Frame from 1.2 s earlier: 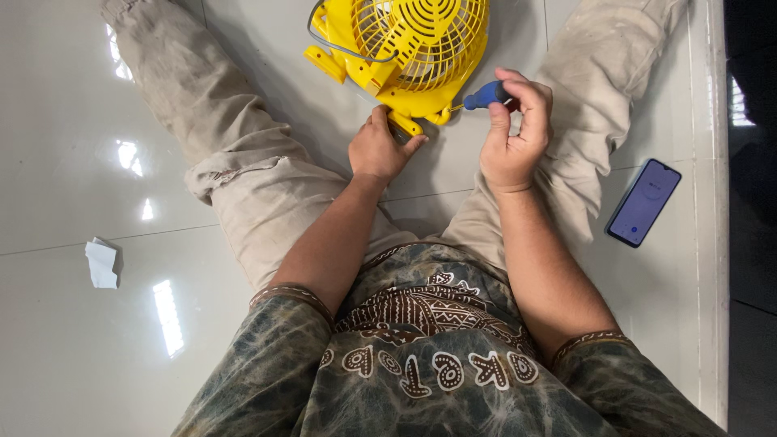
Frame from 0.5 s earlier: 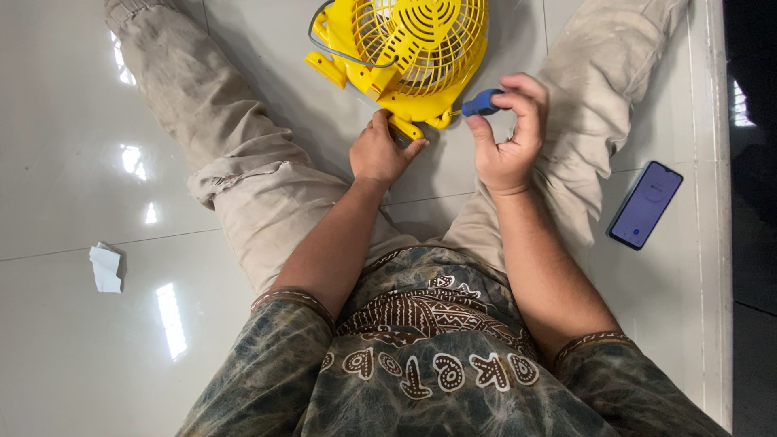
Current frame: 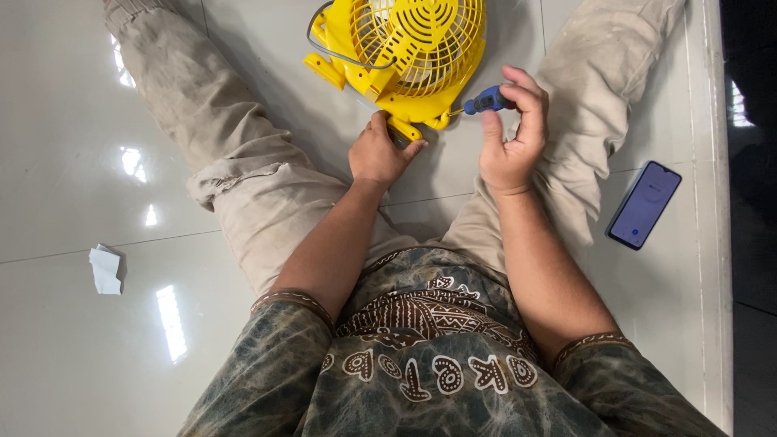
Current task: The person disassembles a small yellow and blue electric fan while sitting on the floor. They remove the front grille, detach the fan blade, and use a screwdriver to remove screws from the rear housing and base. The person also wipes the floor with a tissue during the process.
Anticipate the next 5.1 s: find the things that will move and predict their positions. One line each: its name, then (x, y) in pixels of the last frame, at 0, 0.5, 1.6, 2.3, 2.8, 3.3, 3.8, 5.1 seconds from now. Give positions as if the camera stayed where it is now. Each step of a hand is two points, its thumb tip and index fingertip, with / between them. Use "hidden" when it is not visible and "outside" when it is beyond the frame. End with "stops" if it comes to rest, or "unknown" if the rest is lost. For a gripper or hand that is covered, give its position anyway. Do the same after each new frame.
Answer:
yellow electric fan: (402, 53) (403, 55) (401, 57) (401, 56) (405, 38) stops
blue-handled screwdriver: (483, 102) (479, 102) (480, 104) (489, 104) (477, 105) (435, 76) (437, 77) (431, 94)
left hand: (426, 145)/(383, 115) (426, 146)/(383, 116) (425, 147)/(384, 117) (425, 147)/(382, 117) (425, 148)/(393, 123) (395, 135)/(389, 127) (405, 134)/(398, 129) (410, 141)/(404, 134)
right hand: (484, 108)/(504, 91) (485, 109)/(496, 88) (471, 110)/(494, 98) (475, 105)/(512, 81) (472, 108)/(493, 81) (425, 90)/(431, 58) (430, 91)/(437, 57) (426, 107)/(433, 62)

